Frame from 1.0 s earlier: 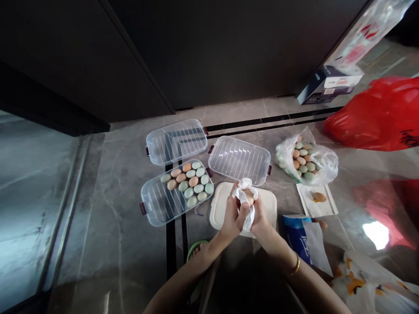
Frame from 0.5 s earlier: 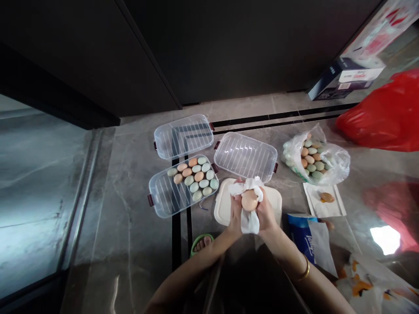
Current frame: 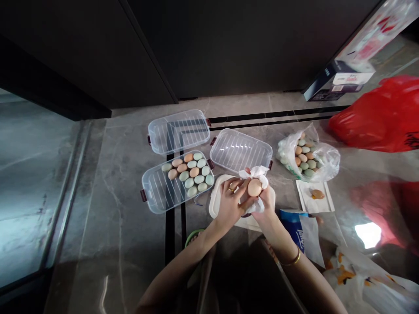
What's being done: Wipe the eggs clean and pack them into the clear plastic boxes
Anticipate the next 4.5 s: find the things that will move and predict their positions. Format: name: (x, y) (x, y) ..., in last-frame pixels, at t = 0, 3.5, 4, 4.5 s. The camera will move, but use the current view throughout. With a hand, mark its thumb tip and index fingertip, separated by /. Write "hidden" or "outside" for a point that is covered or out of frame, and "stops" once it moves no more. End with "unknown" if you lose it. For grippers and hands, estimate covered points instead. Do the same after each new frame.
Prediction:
white wet wipe: (257, 181) (223, 213) (225, 202) (270, 168)
brown egg: (255, 187) (174, 181) stops
left hand: (255, 195)/(251, 179) (177, 182)/(168, 176) (181, 182)/(171, 173) (271, 175)/(272, 172)
right hand: (255, 178)/(254, 175) (222, 194)/(221, 196) (230, 184)/(226, 188) (292, 164)/(289, 162)

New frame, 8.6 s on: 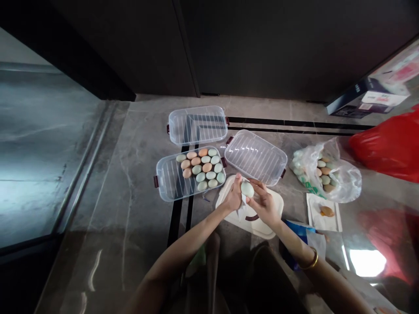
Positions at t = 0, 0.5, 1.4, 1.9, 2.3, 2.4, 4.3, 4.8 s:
white wet wipe: (241, 206) (200, 207) (185, 192) (183, 191) hidden hidden (286, 186) (281, 186)
pale green egg: (247, 188) (206, 186) (186, 182) (188, 181) stops
left hand: (239, 173)/(248, 185) (192, 179)/(203, 193) (182, 181)/(184, 173) (185, 176)/(185, 173) unknown
right hand: (245, 196)/(243, 184) (209, 190)/(204, 182) (191, 181)/(189, 181) (192, 182)/(187, 180) (199, 184)/(193, 179) (207, 183)/(200, 178) (332, 185)/(328, 183) unknown

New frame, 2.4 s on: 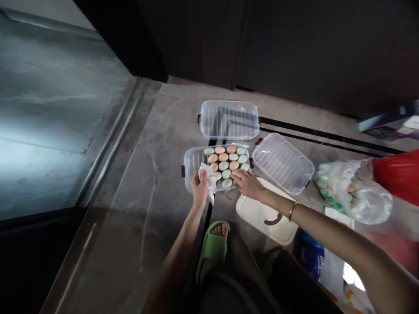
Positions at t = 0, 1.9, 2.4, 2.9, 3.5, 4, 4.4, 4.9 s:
white wet wipe: hidden (318, 199) (313, 198) (310, 194) (326, 188) (304, 183) (306, 183) (301, 181)
brown egg: hidden hidden hidden hidden (343, 195) (324, 194) (321, 193) (315, 192)
right hand: (235, 182)/(228, 176) (353, 202)/(348, 200) unknown

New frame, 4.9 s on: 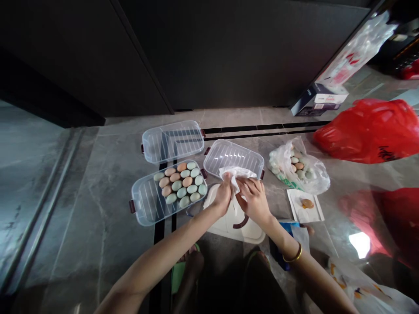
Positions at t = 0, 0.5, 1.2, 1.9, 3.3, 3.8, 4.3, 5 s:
white wet wipe: (234, 179) (160, 217) (162, 226) (160, 227) (270, 208) (251, 192) (252, 190) (247, 188)
brown egg: (240, 186) (182, 207) (172, 208) (174, 207) hidden (174, 207) stops
left hand: (229, 173)/(237, 180) (161, 213)/(159, 215) (170, 212)/(172, 212) (172, 210)/(172, 212) (273, 204)/(282, 200) (253, 189)/(255, 182) (247, 185)/(257, 179) (248, 201)/(254, 184)
right hand: (240, 192)/(233, 181) (181, 212)/(178, 203) (170, 214)/(169, 212) (183, 203)/(174, 197) unknown

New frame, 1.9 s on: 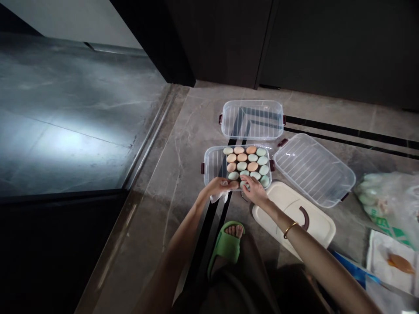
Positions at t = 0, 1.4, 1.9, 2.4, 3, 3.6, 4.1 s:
white wet wipe: (219, 196) (371, 250) (341, 215) (371, 222) (389, 224) (375, 239) (365, 216)
pale green egg: hidden hidden hidden (377, 226) (387, 230) (387, 240) (364, 219)
left hand: (233, 187)/(230, 187) (378, 248)/(394, 250) (348, 214)/(349, 206) (372, 216)/(376, 210) (398, 247)/(397, 223) (378, 206)/(381, 225) (373, 204)/(358, 211)

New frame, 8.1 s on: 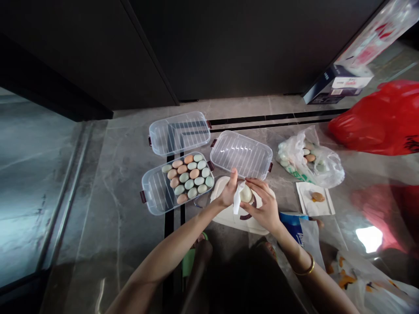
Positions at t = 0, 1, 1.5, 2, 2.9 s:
white wet wipe: (239, 193) (249, 197) (237, 190) (243, 193) (238, 191)
pale green egg: (245, 194) (252, 187) (249, 188) (250, 191) (244, 189)
right hand: (240, 202)/(243, 184) (252, 192)/(253, 184) (242, 195)/(253, 181) (243, 195)/(248, 181) (240, 198)/(244, 181)

